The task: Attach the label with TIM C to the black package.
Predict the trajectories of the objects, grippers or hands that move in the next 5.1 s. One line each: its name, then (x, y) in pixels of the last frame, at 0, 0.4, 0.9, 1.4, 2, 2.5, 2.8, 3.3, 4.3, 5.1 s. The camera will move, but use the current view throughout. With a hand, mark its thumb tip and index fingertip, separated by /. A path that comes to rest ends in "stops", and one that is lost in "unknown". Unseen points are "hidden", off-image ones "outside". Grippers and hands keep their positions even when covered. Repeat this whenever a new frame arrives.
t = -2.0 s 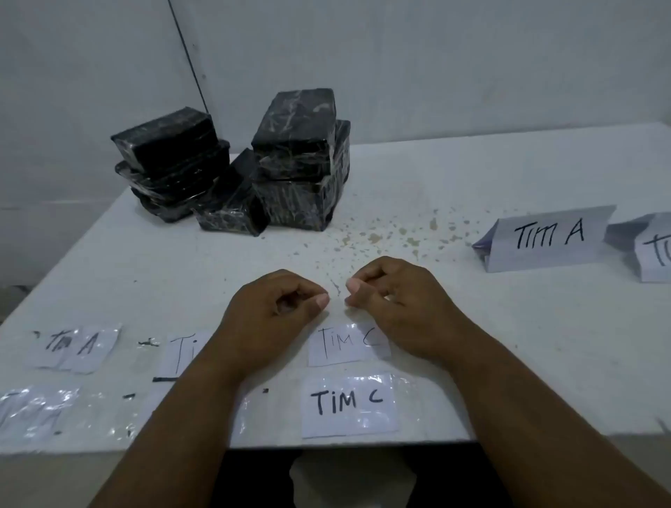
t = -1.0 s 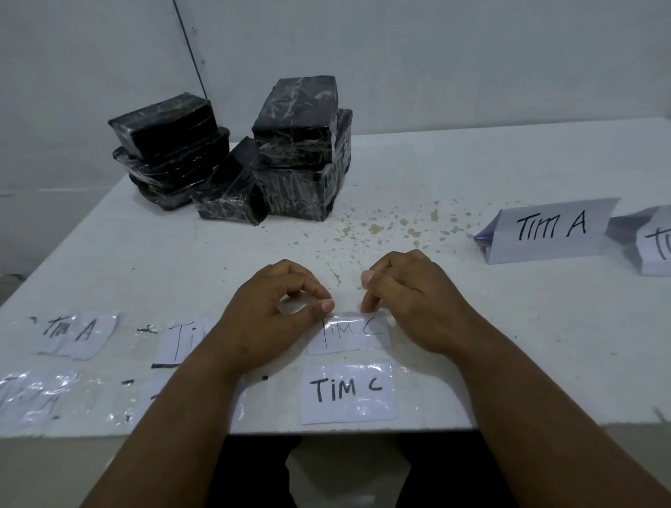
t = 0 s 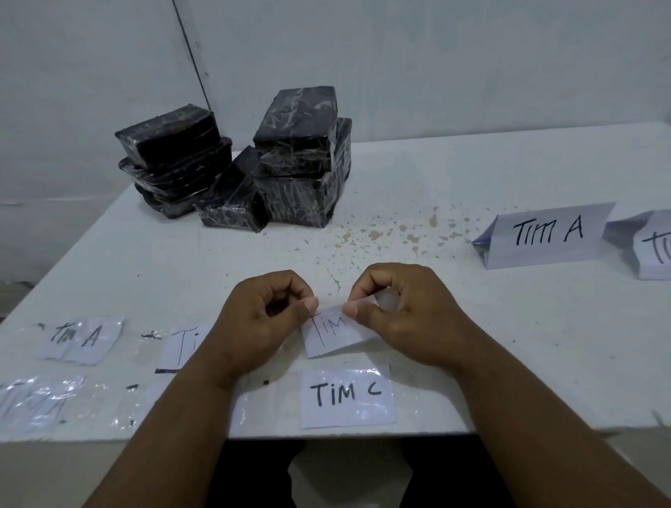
white TIM C label, thin lettering: (342, 324) (352, 288) (348, 273) (328, 210) (335, 79) (379, 98) (376, 92) (377, 143) (358, 215) (359, 233)
flat black wrapped package: (298, 129) (298, 129) (298, 129) (298, 129) (301, 82) (301, 92) (296, 114) (334, 247) (349, 263) (349, 263)
left hand: (317, 299)/(312, 311) (293, 267)/(304, 312) (305, 272)/(289, 257) (276, 201)/(247, 179) (330, 118)/(285, 102) (349, 111)/(284, 100) (309, 137)/(266, 97) (289, 297)/(274, 204) (305, 209)/(299, 218) (299, 233)/(294, 246)
right hand: (344, 304)/(354, 308) (367, 270)/(375, 277) (367, 256)/(370, 257) (371, 201)/(372, 189) (398, 85)/(391, 64) (433, 99)/(430, 86) (437, 97)/(436, 78) (439, 137)/(436, 117) (399, 209)/(393, 196) (404, 214)/(416, 191)

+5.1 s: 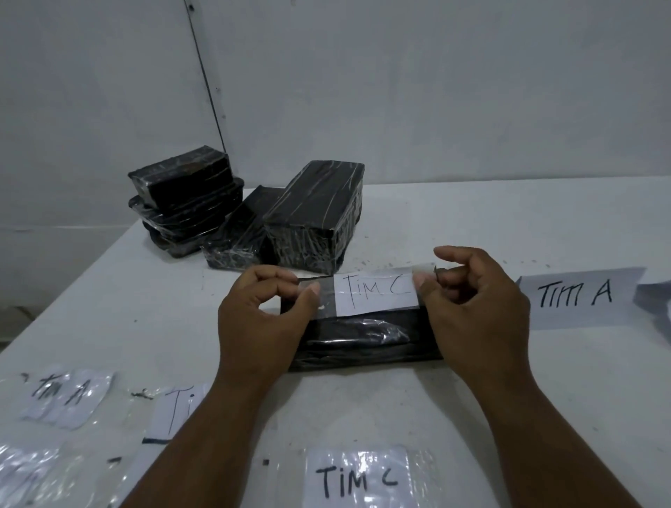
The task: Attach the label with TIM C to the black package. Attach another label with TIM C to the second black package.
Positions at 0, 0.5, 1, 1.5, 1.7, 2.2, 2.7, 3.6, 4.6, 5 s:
white TIM C label, bold lettering: (358, 481) (358, 481) (358, 481) (358, 481) (358, 481) (358, 481) (358, 481) (358, 481) (364, 490) (365, 494)
left hand: (310, 287)/(304, 301) (313, 293)/(309, 302) (313, 294)/(307, 307) (312, 297)/(306, 305) (306, 293)/(282, 281) (350, 325)/(360, 298) (346, 323)/(357, 297) (346, 321)/(355, 293) (371, 479)/(363, 449) (356, 451)/(351, 464)
right hand: (423, 273)/(436, 250) (414, 282)/(425, 270) (413, 282)/(425, 275) (411, 282)/(426, 276) (412, 284)/(428, 275) (406, 288)/(416, 259) (390, 310)/(394, 294) (410, 296)/(409, 289) (369, 469)/(371, 436) (379, 462)/(385, 471)

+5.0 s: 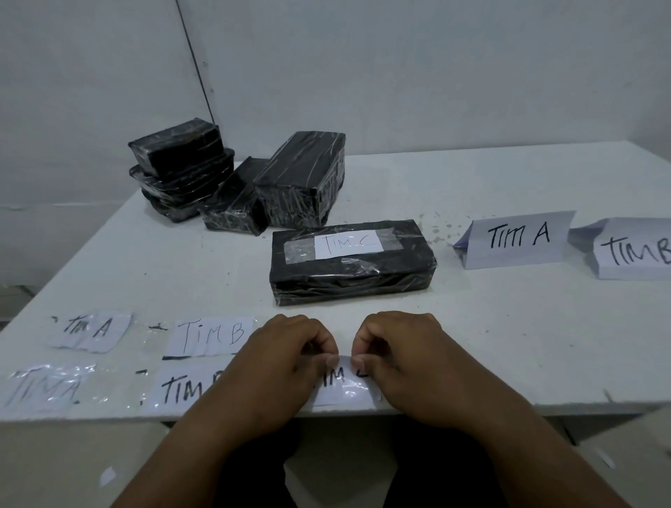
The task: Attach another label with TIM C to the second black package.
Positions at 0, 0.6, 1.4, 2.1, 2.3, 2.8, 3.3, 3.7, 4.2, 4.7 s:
white TIM C label, bold lettering: (342, 380) (305, 266) (282, 146) (329, 140) (334, 123) (336, 73) (362, 225) (360, 263) (359, 256) (377, 253)
large black wrapped package: (302, 179) (302, 179) (302, 179) (310, 175) (303, 142) (324, 209) (361, 323) (375, 339) (383, 331) (383, 331)
left hand: (335, 351)/(331, 359) (258, 260)/(262, 257) (219, 161)/(202, 146) (326, 186)/(291, 162) (316, 170)/(280, 127) (305, 267)/(265, 136) (311, 390)/(299, 253) (317, 413)/(312, 271) (312, 296)/(292, 241) (289, 241)/(292, 268)
right hand: (352, 356)/(356, 362) (360, 262)/(365, 266) (316, 133)/(325, 151) (349, 155)/(362, 161) (357, 141)/(369, 146) (394, 81)/(416, 72) (417, 233)/(438, 221) (407, 266)/(421, 252) (406, 257)/(420, 245) (436, 231)/(439, 246)

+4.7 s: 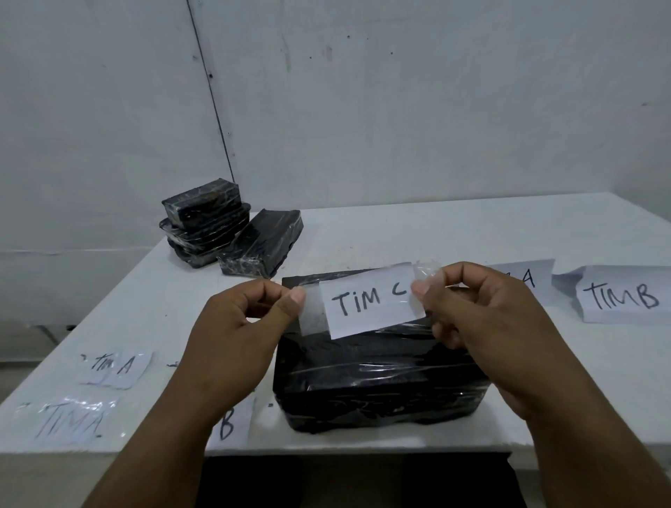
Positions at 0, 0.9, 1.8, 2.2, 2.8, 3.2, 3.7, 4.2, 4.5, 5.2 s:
white TIM C label, thin lettering: (348, 288) (348, 288) (348, 288) (348, 288) (348, 288) (348, 288) (348, 288) (348, 288) (348, 288) (350, 217)
white TIM C label, bold lettering: (371, 300) (378, 333) stops
flat black wrapped package: (306, 280) (306, 280) (306, 280) (306, 280) (306, 280) (306, 280) (306, 280) (306, 280) (346, 290) (349, 237)
left hand: (297, 289)/(299, 312) (328, 317)/(313, 341) (328, 328)/(310, 301) (358, 336)/(385, 308) (361, 342)/(386, 310) (376, 358)/(380, 299) (371, 362)/(360, 304) (280, 274)/(274, 274) (299, 273)/(306, 302) (291, 249)/(291, 217)
right hand: (417, 282)/(422, 294) (421, 308)/(434, 334) (420, 320)/(436, 334) (420, 323)/(433, 322) (391, 355)/(394, 312) (397, 353)/(423, 287) (394, 357)/(429, 296) (398, 259)/(417, 244) (380, 271)/(402, 284) (407, 231)/(424, 219)

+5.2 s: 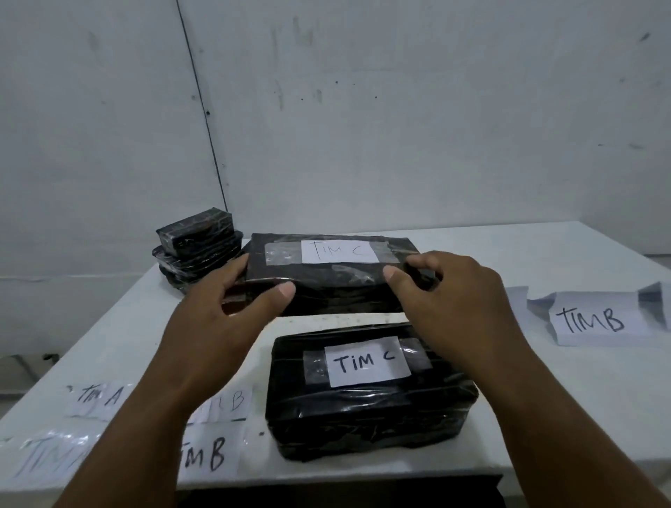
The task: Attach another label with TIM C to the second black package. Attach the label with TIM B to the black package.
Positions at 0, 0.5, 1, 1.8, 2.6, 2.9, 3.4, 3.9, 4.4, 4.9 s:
white TIM C label, thin lettering: (339, 251) (351, 317) (338, 271) (337, 260) stops
white TIM B label, bold lettering: (202, 454) (202, 454) (202, 454) (202, 454) (158, 461) (162, 460) (114, 405) (94, 248) (192, 210) (190, 197)
flat black wrapped package: (338, 271) (351, 342) (339, 294) (342, 277) stops
large black wrapped package: (369, 392) (369, 392) (340, 361) (337, 335) stops
small black wrapped package: (195, 230) (195, 230) (195, 230) (195, 230) (195, 230) (195, 230) (195, 230) (195, 230) (195, 230) (178, 235)
left hand: (285, 284)/(285, 252) (330, 445)/(265, 314) (312, 348)/(272, 275) (220, 343)/(219, 320) (205, 462)/(202, 421) (206, 427)/(198, 432) (172, 386)/(154, 382) (136, 252)/(132, 235) (191, 240)/(158, 215) (167, 253)/(157, 233)
right hand: (390, 264)/(406, 252) (378, 405)/(427, 312) (356, 346)/(404, 270) (297, 364)/(321, 316) (210, 464)/(225, 419) (210, 449)/(225, 422) (212, 389)/(224, 399) (214, 256)/(225, 260) (254, 220)/(261, 229) (259, 212)/(264, 223)

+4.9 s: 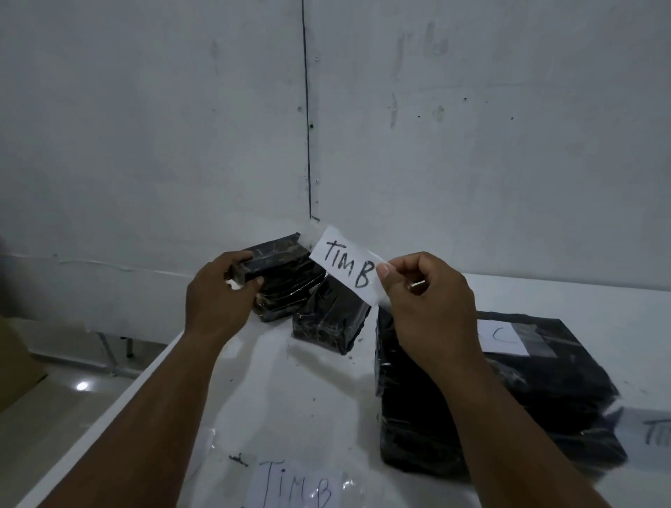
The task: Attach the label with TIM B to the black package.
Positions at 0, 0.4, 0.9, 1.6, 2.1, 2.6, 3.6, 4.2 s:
white TIM B label, bold lettering: (349, 264) (330, 261) (407, 436) (436, 475) (438, 470) (436, 480) stops
small black wrapped package: (270, 260) (269, 384) outside outside stops
left hand: (258, 281)/(252, 258) (223, 455)/(220, 389) outside outside/(398, 495) (400, 490)/(391, 462) (399, 500)/(395, 478) (400, 502)/(383, 493) (401, 503)/(390, 506)
right hand: (385, 260)/(388, 273) (376, 269)/(380, 279) (485, 484)/(478, 493) outside/(529, 506) outside/(549, 493) outside/(536, 478) outside/(533, 478) outside/(589, 501)

